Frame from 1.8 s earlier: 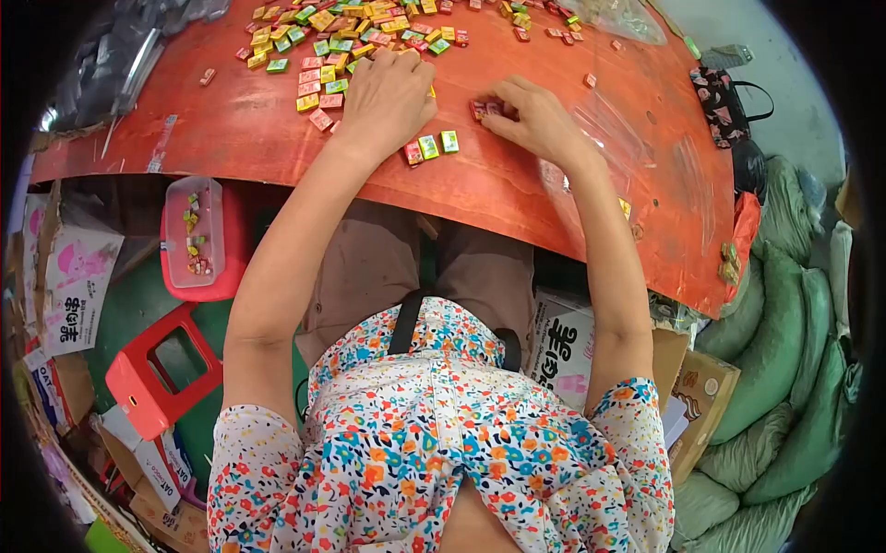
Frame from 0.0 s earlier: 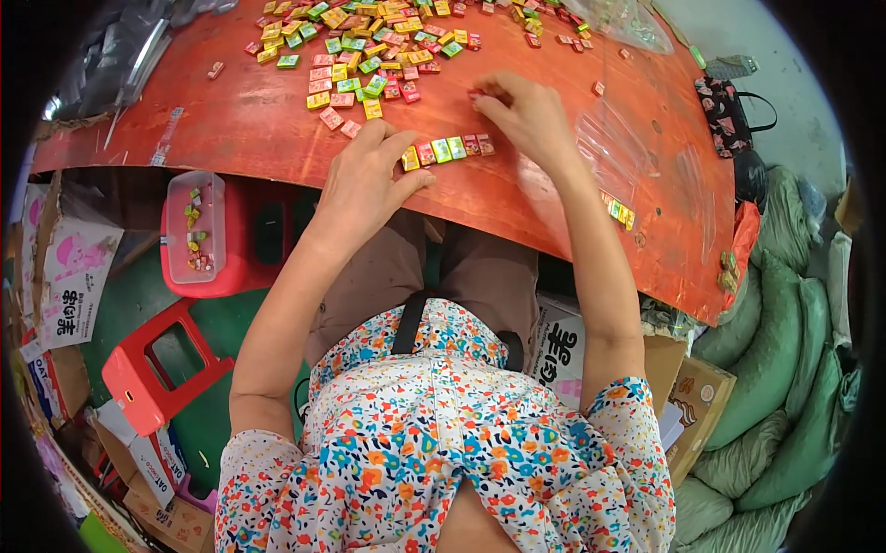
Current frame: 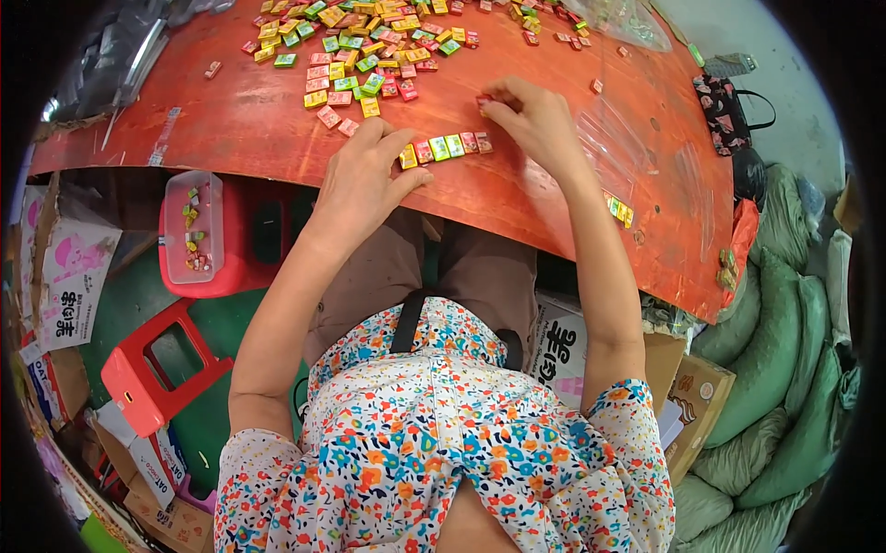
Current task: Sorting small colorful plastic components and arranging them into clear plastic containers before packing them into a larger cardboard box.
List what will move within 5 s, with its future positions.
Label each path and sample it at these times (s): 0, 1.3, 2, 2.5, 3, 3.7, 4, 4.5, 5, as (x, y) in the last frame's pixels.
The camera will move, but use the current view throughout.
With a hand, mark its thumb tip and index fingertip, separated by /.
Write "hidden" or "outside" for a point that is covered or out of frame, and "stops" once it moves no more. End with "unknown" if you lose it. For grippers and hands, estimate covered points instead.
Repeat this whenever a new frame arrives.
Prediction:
clear plastic tray: (604, 203) (604, 203) (604, 203) (604, 203) (604, 203) (604, 203) (600, 197) (593, 219) (607, 230)
clear plastic tray: (602, 167) (602, 167) (602, 167) (602, 167) (602, 167) (602, 167) (604, 166) (595, 186) (603, 192)
small red block: (424, 152) (424, 152) (424, 152) (424, 152) (432, 154) (581, 154) (585, 156) hidden hidden
small green block: (439, 148) (439, 148) (439, 148) (439, 148) (448, 152) (589, 160) (594, 162) (580, 182) hidden
small green block: (454, 145) (454, 145) (454, 145) (454, 145) (464, 150) (599, 166) (604, 168) (591, 188) hidden
small yellow block: (408, 156) (407, 156) (407, 157) (403, 156) (412, 159) (563, 149) hidden hidden hidden
small red block: (468, 142) (468, 142) (468, 142) (468, 142) (474, 148) (604, 172) hidden hidden hidden
small pink block: (483, 142) (483, 142) (483, 142) (483, 142) (484, 148) (609, 178) hidden hidden hidden
small yellow block: hidden hidden hidden (497, 141) (558, 160) (619, 184) hidden hidden hidden
small red block: (483, 101) (504, 64) (503, 68) stops
left hand: (421, 177)/(406, 136) (420, 177)/(405, 136) (414, 179)/(401, 139) (415, 178)/(405, 133) (432, 167)/(428, 140) (566, 165)/(576, 141) (561, 203)/(574, 133) (560, 235)/(567, 168) (455, 143)/(430, 71)
right hand: (484, 103)/(486, 91) (489, 66)/(482, 57) (480, 73)/(477, 68) (504, 138)/(493, 114) (484, 158)/(483, 130) (609, 189)/(616, 168) (591, 197)/(606, 162) (570, 227)/(593, 180) (470, 80)/(466, 40)

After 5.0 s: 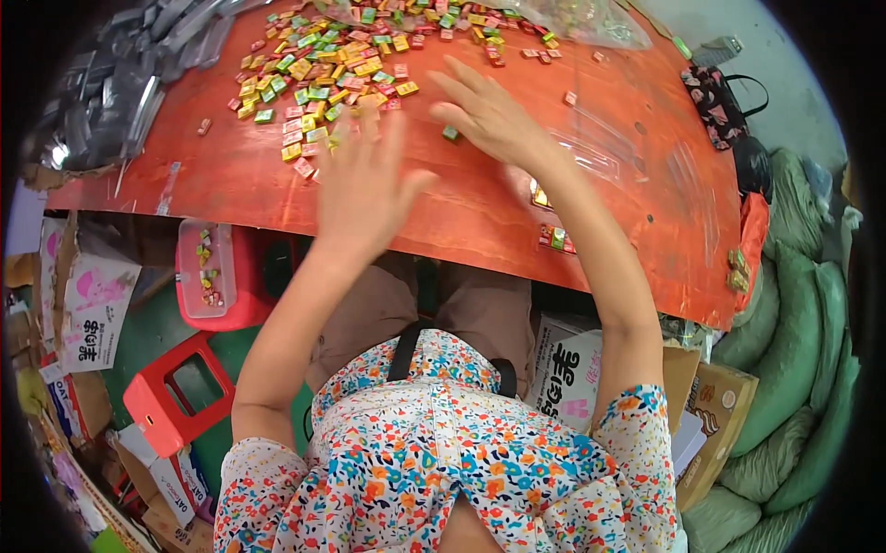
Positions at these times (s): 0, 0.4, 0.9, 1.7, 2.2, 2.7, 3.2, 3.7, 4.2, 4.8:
small green block: (451, 133) (453, 126) (472, 199) (433, 204) (435, 208) (435, 208) (435, 208) (435, 208) (435, 208) hidden
small yellow block: hidden hidden (377, 185) (414, 207) (405, 212) (405, 212) (405, 212) (405, 212) (405, 212) hidden
small red block: hidden hidden (427, 189) (423, 204) (420, 210) (420, 210) (420, 210) (420, 210) (420, 210) hidden
small yellow block: hidden hidden hidden hidden hidden (417, 158) (469, 147) (465, 184) (449, 199) hidden
left hand: (424, 177)/(389, 112) (366, 197)/(318, 135) (385, 196)/(376, 160) (425, 218)/(416, 187) (435, 138)/(428, 124) (385, 177)/(376, 154) (377, 152)/(372, 128) (442, 159)/(431, 144) (381, 209)/(377, 198) (484, 153)/(481, 144)
right hand: (430, 114)/(424, 73) (369, 171)/(352, 128) (483, 179)/(480, 149) (442, 208)/(430, 182) (445, 132)/(443, 110) (431, 160)/(416, 133) (471, 146)/(465, 131) (475, 185)/(472, 163) (461, 206)/(463, 182) (515, 173)/(515, 151)

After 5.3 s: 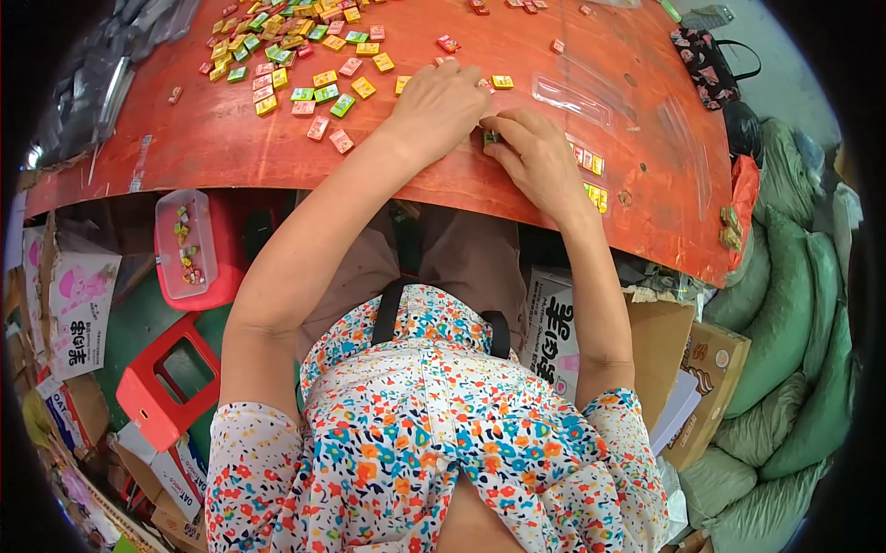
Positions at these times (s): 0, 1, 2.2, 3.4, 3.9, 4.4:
clear plastic tray: (572, 101) (572, 101) (579, 102) (562, 128) (575, 133) (575, 133)
clear plastic tray: (592, 80) (592, 80) (592, 80) (552, 88) stops
small yellow block: hidden (446, 144) (560, 99) hidden hidden hidden
small green block: (491, 137) hidden (586, 109) hidden hidden hidden
small red block: hidden (406, 117) (406, 117) (406, 117) (395, 118) (384, 118)
small yellow block: hidden (406, 86) (406, 86) (406, 86) (406, 86) (408, 110)
left hand: (470, 105)/(473, 96) (393, 169)/(379, 142) (538, 138)/(543, 82) (518, 182)/(522, 133) (405, 134)/(401, 122) (394, 136)/(375, 125)
right hand: (492, 144)/(489, 120) (439, 164)/(431, 128) (584, 124)/(590, 96) (548, 88)/(545, 68) (452, 132)/(447, 106) (421, 115)/(409, 92)

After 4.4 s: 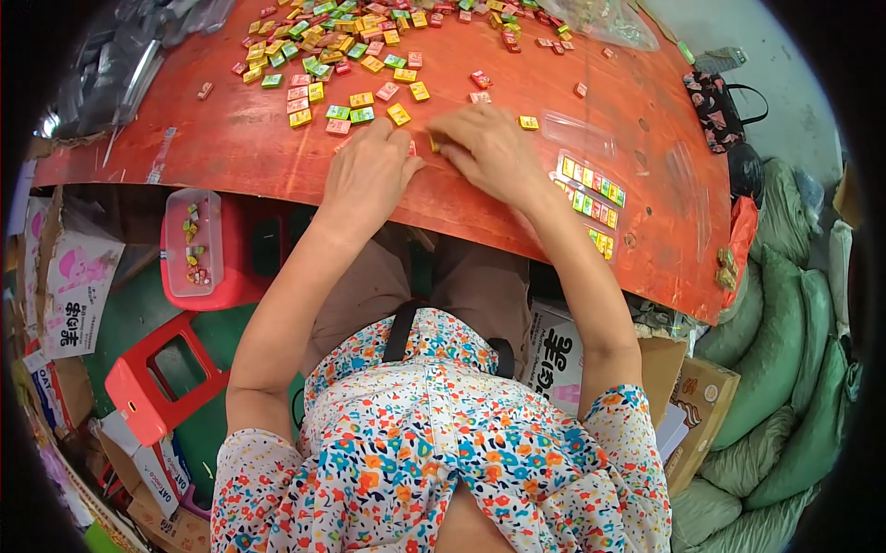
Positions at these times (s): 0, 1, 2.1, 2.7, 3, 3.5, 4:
small red block: (411, 147) (432, 152) stops
small yellow block: (529, 123) (529, 123) (529, 123) (529, 123) (524, 122) (477, 149) (470, 157)
small pink block: hidden hidden hidden hidden (377, 159) (383, 158) (402, 155)
left hand: (417, 164)/(400, 151) (417, 108)/(404, 99) (419, 162)/(415, 142) (416, 166)/(417, 133) (366, 175)/(367, 151) (384, 164)/(377, 153) (411, 171)/(395, 143)
right hand: (444, 146)/(436, 122) (460, 155)/(456, 126) (514, 129)/(515, 105) (519, 104)/(521, 70) (532, 125)/(525, 104) (477, 160)/(481, 133) (503, 139)/(501, 111)

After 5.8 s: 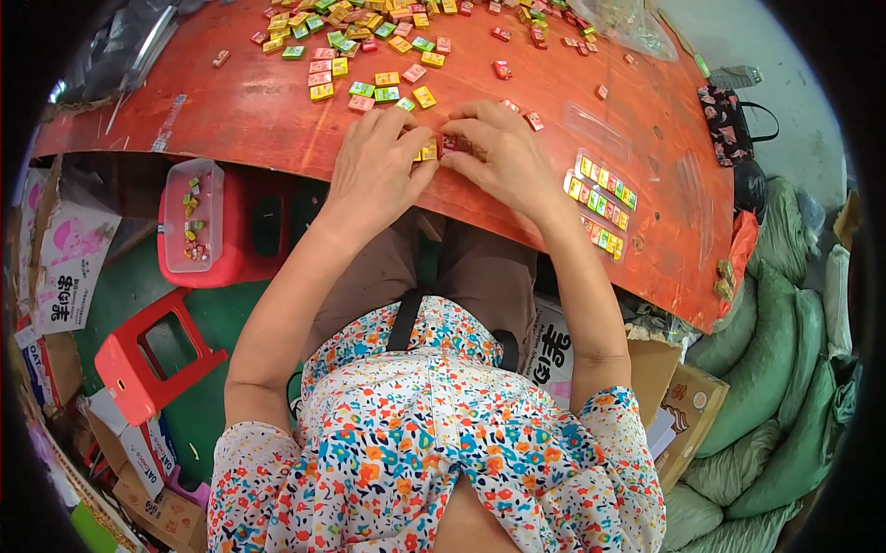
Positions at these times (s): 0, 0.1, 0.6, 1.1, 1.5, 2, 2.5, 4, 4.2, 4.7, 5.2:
clear plastic tray: (597, 202) (597, 202) (597, 202) (597, 202) (597, 202) (597, 202) (597, 202) (597, 202) (597, 202) (597, 202) (592, 230)
clear plastic tray: (606, 180) (606, 180) (606, 180) (606, 180) (606, 180) (606, 180) (606, 180) (602, 184) (609, 177) (599, 202) (606, 230)
clear plastic tray: (598, 131) (598, 131) (598, 131) (598, 131) (598, 131) (598, 131) (601, 136) (597, 172) (603, 166) (591, 190) (596, 218)
small yellow block: (489, 147) (489, 147) (489, 147) (489, 147) (471, 151) (547, 142) (603, 140) hidden hidden hidden hidden
small green block: (404, 104) (404, 104) (399, 107) (500, 132) (493, 153) (570, 146) (626, 146) hidden hidden hidden hidden
left hand: (427, 161)/(424, 138) (420, 161)/(417, 128) (399, 167)/(388, 134) (416, 176)/(405, 132) (432, 163)/(432, 137) (577, 133)/(573, 114) (568, 153)/(579, 105) (569, 144)/(557, 124) (576, 143)/(562, 121) (567, 169)/(546, 147) (568, 191)/(544, 173)
right hand: (452, 155)/(450, 125) (448, 157)/(446, 129) (402, 113)/(413, 92) (499, 137)/(494, 111) (471, 162)/(470, 134) (602, 141)/(603, 123) (610, 149)/(616, 130) (621, 194)/(627, 184) (629, 183)/(633, 172) (614, 203)/(620, 192) (618, 231)/(619, 219)

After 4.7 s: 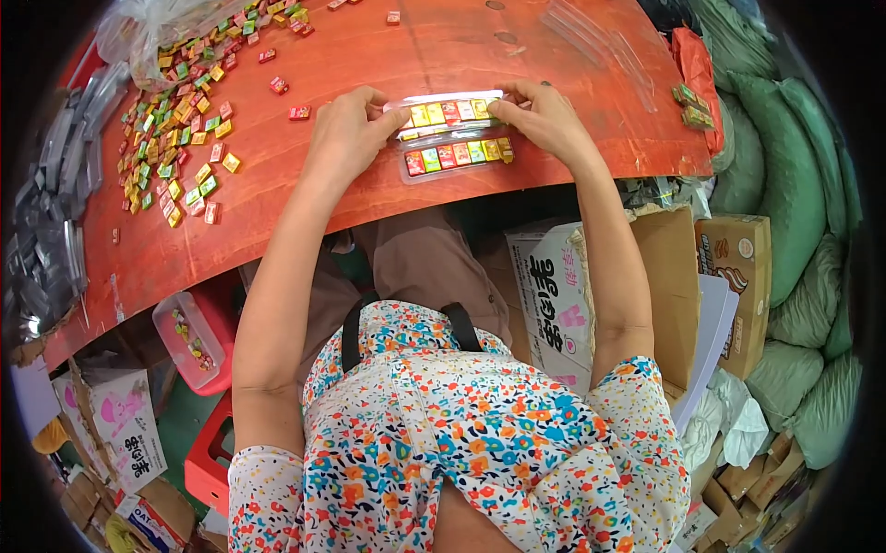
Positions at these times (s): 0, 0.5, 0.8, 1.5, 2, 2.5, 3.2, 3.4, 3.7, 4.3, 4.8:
clear plastic tray: (458, 156) (462, 163) (452, 162) (604, 244) (600, 247) (597, 244) hidden hidden hidden hidden hidden
clear plastic tray: (450, 130) (463, 152) (456, 154) (618, 242) (606, 245) (603, 242) hidden hidden hidden hidden hidden
clear plastic tray: (448, 119) (464, 144) (462, 149) (622, 237) (608, 243) (605, 240) hidden hidden hidden hidden hidden
clear plastic tray: (447, 111) (459, 136) (443, 136) (612, 226) (608, 241) (606, 239) hidden hidden hidden hidden hidden
left hand: (404, 111)/(380, 105) (408, 134)/(387, 132) (388, 144)/(378, 133) (590, 202)/(579, 171) (521, 202)/(540, 146) (523, 210)/(541, 148) (526, 209)/(542, 144) (552, 222)/(554, 161) (553, 195)/(545, 149) (275, 140)/(232, 115) (258, 147)/(254, 134)
right hand: (489, 104)/(498, 87) (502, 130)/(507, 115) (484, 134)/(494, 136) (641, 248)/(632, 228) (609, 260)/(609, 257) (595, 251)/(597, 251) (580, 243)/(583, 235) (593, 253)/(598, 246) (601, 239)/(612, 226) (486, 88)/(477, 60) outside

